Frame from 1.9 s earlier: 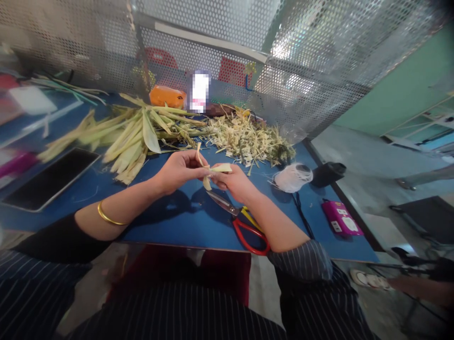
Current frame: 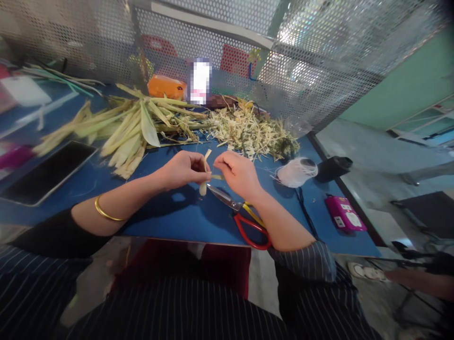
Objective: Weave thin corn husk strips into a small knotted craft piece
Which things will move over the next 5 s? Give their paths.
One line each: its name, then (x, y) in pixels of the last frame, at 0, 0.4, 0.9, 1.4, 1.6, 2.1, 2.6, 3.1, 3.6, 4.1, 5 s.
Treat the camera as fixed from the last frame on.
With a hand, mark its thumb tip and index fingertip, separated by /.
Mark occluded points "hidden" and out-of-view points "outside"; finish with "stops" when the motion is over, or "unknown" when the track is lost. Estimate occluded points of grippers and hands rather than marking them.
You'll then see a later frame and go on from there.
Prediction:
small knotted corn husk piece: (208, 174) (206, 161) (209, 172) (206, 170) (209, 177) (205, 166) (206, 160) (210, 173) (207, 169) (210, 165) (208, 164)
left hand: (214, 178)/(208, 174) (209, 161)/(203, 159) (217, 175)/(210, 172) (213, 173)/(207, 171) (217, 180)/(211, 176) (211, 169)/(205, 166) (210, 159)/(202, 158) (216, 176)/(211, 172) (213, 172)/(207, 169) (214, 165)/(207, 163) (211, 164)/(209, 165)

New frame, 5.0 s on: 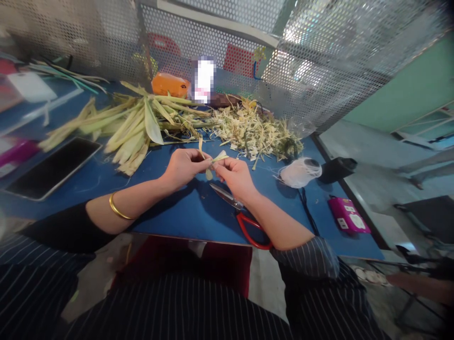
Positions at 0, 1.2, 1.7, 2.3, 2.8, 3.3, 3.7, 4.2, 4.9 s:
small knotted corn husk piece: (211, 162) (206, 155) (208, 158) (208, 161) (207, 164) (212, 164) (211, 166) (212, 169) (212, 152)
scissors with red and yellow handles: hidden (242, 202) (238, 187) (234, 187) (235, 188) (250, 182) (240, 187) (239, 187) (242, 202)
left hand: (214, 162)/(213, 163) (209, 153)/(206, 154) (212, 157)/(210, 159) (214, 161)/(212, 163) (215, 163)/(212, 164) (219, 168)/(221, 167) (217, 172)/(220, 170) (218, 175)/(219, 176) (211, 153)/(210, 149)
right hand: (212, 165)/(215, 172) (257, 221)/(243, 195) (234, 207)/(237, 183) (230, 199)/(231, 183) (232, 200)/(233, 184) (242, 203)/(248, 178) (234, 208)/(239, 180) (238, 201)/(235, 182) (240, 220)/(236, 203)

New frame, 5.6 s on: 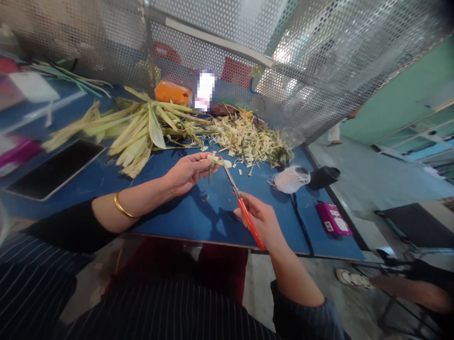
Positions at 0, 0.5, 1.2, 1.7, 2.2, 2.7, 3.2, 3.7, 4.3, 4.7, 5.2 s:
small knotted corn husk piece: (216, 161) (213, 161) (215, 169) (216, 177) (217, 177) hidden hidden hidden hidden hidden hidden
scissors with red and yellow handles: (239, 197) (246, 196) (231, 199) stops
thin corn husk strip: hidden hidden hidden hidden hidden hidden hidden hidden hidden (203, 164) (218, 180)
left hand: (214, 162)/(216, 160) (213, 160)/(211, 156) (216, 166)/(211, 164) (217, 166)/(214, 171) (219, 177)/(217, 180) (215, 163)/(212, 161) (213, 169)/(215, 169) (211, 170)/(214, 171) (178, 149)/(177, 149) (200, 163)/(198, 166) (198, 167)/(179, 170)
right hand: (233, 210)/(232, 195) (238, 209)/(243, 194) (235, 207)/(240, 201) (217, 168)/(217, 168) (216, 172)/(216, 172) (244, 137)/(246, 142) (237, 159)/(237, 158) unknown

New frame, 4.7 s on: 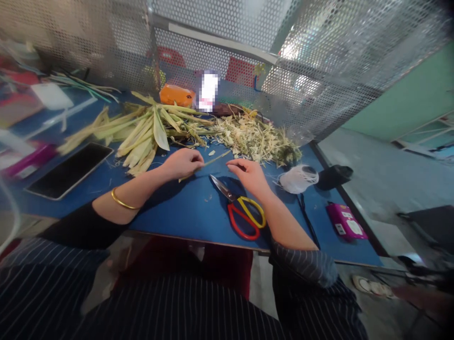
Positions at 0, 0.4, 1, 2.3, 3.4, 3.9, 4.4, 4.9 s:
thin corn husk strip: (206, 164) (221, 180) (227, 173) (221, 175) (179, 201) stops
long tapered corn husk leaf: hidden hidden hidden hidden hidden (179, 19) (225, 160) (232, 162)
left hand: (203, 164)/(201, 166) (200, 167)/(182, 170) (191, 179)/(186, 184) (215, 178)/(211, 190) unknown
right hand: (228, 167)/(225, 166) (233, 159)/(233, 167) (243, 154)/(242, 163) (230, 163)/(230, 168) (230, 162)/(233, 157) (230, 164)/(229, 159) (219, 172)/(224, 170) (246, 153)/(239, 159)

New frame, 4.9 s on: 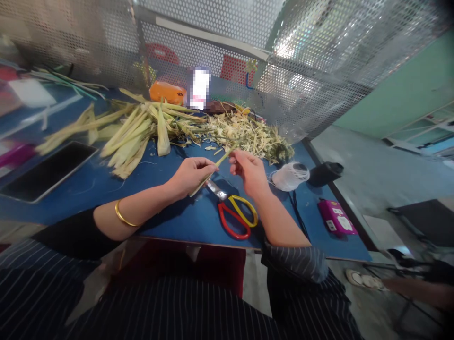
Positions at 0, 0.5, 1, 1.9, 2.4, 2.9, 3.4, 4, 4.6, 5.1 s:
scissors with red and yellow handles: (223, 196) (223, 196) (223, 196) (223, 197) (254, 169) (245, 155) (242, 150) (242, 155) (243, 155) (255, 181)
long tapered corn husk leaf: (221, 161) (232, 165) (232, 169) (217, 154) (216, 152) (214, 153) (214, 154) (215, 155) (212, 152) (207, 152)
left hand: (219, 168)/(218, 172) (220, 177)/(218, 183) (223, 181)/(222, 187) (212, 161)/(210, 167) stops
right hand: (234, 150)/(229, 157) (253, 148)/(250, 149) (249, 149)/(248, 153) (243, 222)/(232, 196) (260, 183)/(251, 174) (242, 156)/(244, 160) (240, 153)/(241, 156) (243, 149)/(239, 158) (237, 157)/(240, 161) (204, 168)/(209, 172)

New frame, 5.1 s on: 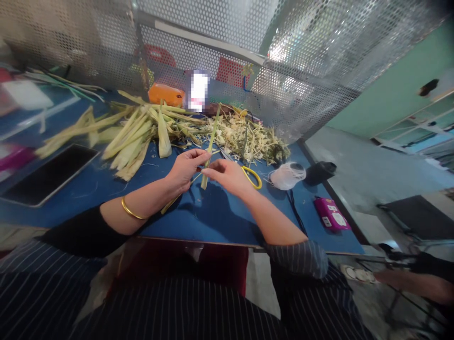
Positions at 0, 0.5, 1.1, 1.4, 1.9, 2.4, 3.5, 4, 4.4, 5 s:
long tapered corn husk leaf: (209, 153) (204, 147) (212, 148) (216, 145) (220, 169) (223, 159) (219, 190) (218, 189) (216, 191) (215, 193)
left hand: (211, 154)/(207, 158) (219, 159)/(212, 163) (215, 162)/(216, 155) (212, 161)/(214, 157) (221, 173)/(219, 169) (218, 163)/(218, 159) (220, 166)/(214, 166) (220, 163)/(215, 164) (220, 165)/(218, 168) (217, 167)/(216, 170)
right hand: (207, 169)/(212, 173) (215, 165)/(218, 174) (223, 160)/(223, 167) (224, 160)/(226, 167) (220, 162)/(220, 162) (228, 159)/(230, 160) (216, 167)/(221, 168) (217, 166)/(223, 167) (218, 164)/(221, 164) (216, 168)/(220, 169)

